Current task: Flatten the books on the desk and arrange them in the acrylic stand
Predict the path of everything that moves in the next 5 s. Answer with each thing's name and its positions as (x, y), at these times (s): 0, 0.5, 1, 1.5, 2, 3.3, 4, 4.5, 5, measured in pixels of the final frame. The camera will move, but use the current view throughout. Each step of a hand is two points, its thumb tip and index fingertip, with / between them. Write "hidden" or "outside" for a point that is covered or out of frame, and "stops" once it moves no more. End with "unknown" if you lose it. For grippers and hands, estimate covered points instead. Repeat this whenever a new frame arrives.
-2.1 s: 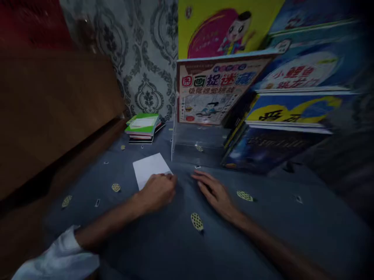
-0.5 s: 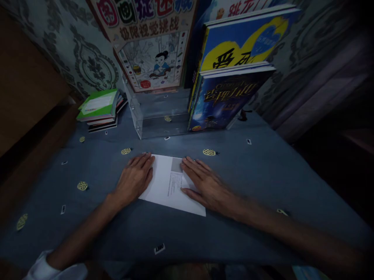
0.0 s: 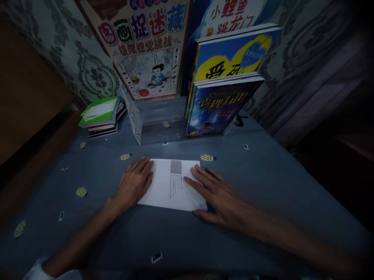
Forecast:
white booklet with gray rectangle: (172, 184) (172, 172) (174, 170) (174, 169) (174, 168) (178, 168) (171, 168) (171, 167) (172, 170)
left hand: (150, 173)/(153, 163) (155, 166)/(161, 156) (155, 162)/(163, 154) (158, 163)/(163, 155) (151, 162)/(154, 154) (189, 191)/(190, 167) (170, 170)/(169, 155) (169, 170)/(169, 155) (164, 168)/(165, 157)
right hand: (195, 209)/(184, 180) (186, 185)/(177, 171) (180, 167)/(178, 153) (180, 167)/(178, 153) (193, 168)/(188, 154) (198, 166)/(190, 156) (180, 164)/(178, 151) (195, 179)/(189, 164) (204, 205)/(195, 185)

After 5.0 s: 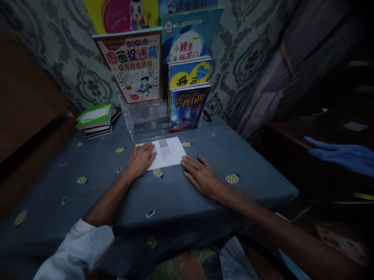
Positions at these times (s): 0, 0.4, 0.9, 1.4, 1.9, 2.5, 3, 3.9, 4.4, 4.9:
left hand: (155, 153)/(155, 146) (132, 147)/(139, 140) (131, 146)/(135, 137) (131, 148)/(137, 140) (131, 151)/(139, 143) (130, 175)/(142, 164) (162, 150)/(170, 144) (165, 164)/(175, 158) (164, 167)/(171, 159) (166, 165)/(166, 151)
right hand: (185, 173)/(178, 162) (182, 169)/(176, 162) (138, 154)/(133, 146) (174, 147)/(167, 142) (177, 148)/(170, 143) (177, 147)/(171, 144) (181, 140)/(173, 132) (178, 145)/(170, 142) (178, 149)/(172, 144) (181, 162)/(176, 154)

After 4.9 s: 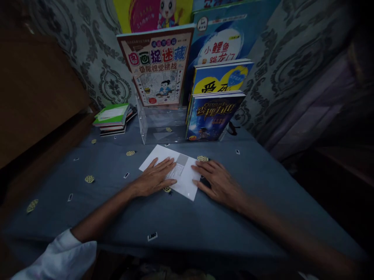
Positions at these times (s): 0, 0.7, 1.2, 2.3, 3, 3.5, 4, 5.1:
white booklet with gray rectangle: (174, 170) (174, 176) (170, 182) (185, 173) (189, 216) (188, 160) (185, 184) (183, 184)
left hand: (176, 182)/(178, 164) (181, 163)/(180, 150) (170, 162)/(169, 152) (204, 208)/(204, 176) (206, 271)/(222, 254) (185, 123)/(175, 129) (191, 171)/(193, 159) (175, 190)/(172, 164)
right hand: (194, 180)/(190, 168) (196, 208)/(187, 201) (175, 172)/(168, 169) (197, 160)/(190, 153) (206, 196)/(194, 185) (212, 181)/(215, 190) (206, 191)/(204, 184) (183, 162)/(175, 156)

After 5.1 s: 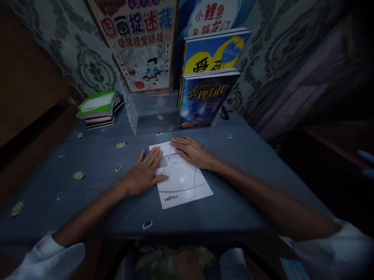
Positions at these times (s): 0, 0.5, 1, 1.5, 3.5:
white booklet with gray rectangle: (177, 172) (178, 169) (179, 168) (177, 174) (142, 41)
left hand: (169, 179)/(165, 153) (226, 243)/(232, 197) (191, 197)/(184, 167) (162, 157)/(161, 142) (110, 41)/(116, 32)
right hand: (176, 150)/(168, 144) (178, 150)/(168, 144) (179, 154)/(174, 144) (186, 187)/(183, 166) (167, 25)/(164, 31)

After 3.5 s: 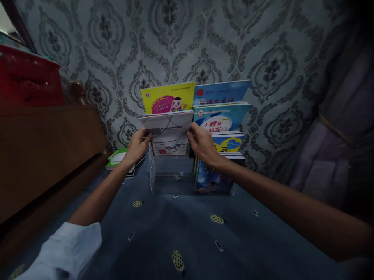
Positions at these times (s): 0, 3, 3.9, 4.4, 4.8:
white booklet with gray rectangle: (169, 131) (170, 141) stops
green booklet: (117, 158) (125, 159) (152, 260) (185, 245) (220, 243)
left hand: (152, 134)/(156, 130) (123, 172)/(125, 172) (141, 234)/(142, 218) (153, 239)/(155, 228) (181, 242)/(184, 234)

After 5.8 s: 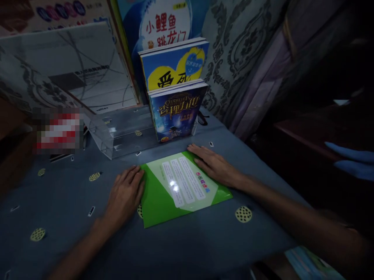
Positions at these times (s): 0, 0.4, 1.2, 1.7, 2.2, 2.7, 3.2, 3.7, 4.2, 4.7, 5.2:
green booklet: (181, 184) (183, 184) (181, 176) (185, 183) (181, 183) (190, 191) (185, 188) (179, 177) stops
left hand: (142, 181)/(145, 172) (157, 179)/(160, 164) (222, 209)/(237, 201) (171, 180)/(175, 163) (150, 230)/(157, 198) (159, 252)/(160, 217) (159, 179)/(154, 162) (155, 167)/(152, 154) (154, 167)/(152, 155) (154, 165)/(152, 152) (161, 184)/(159, 167)
right hand: (193, 160)/(184, 148) (199, 152)/(188, 143) (201, 149)/(188, 145) (197, 157)/(186, 148) (191, 164)/(183, 151) (203, 175)/(197, 160) (215, 229)/(211, 199) (205, 206)/(199, 188) (159, 162)/(151, 153) (181, 151)/(174, 144) (180, 151)/(173, 144)

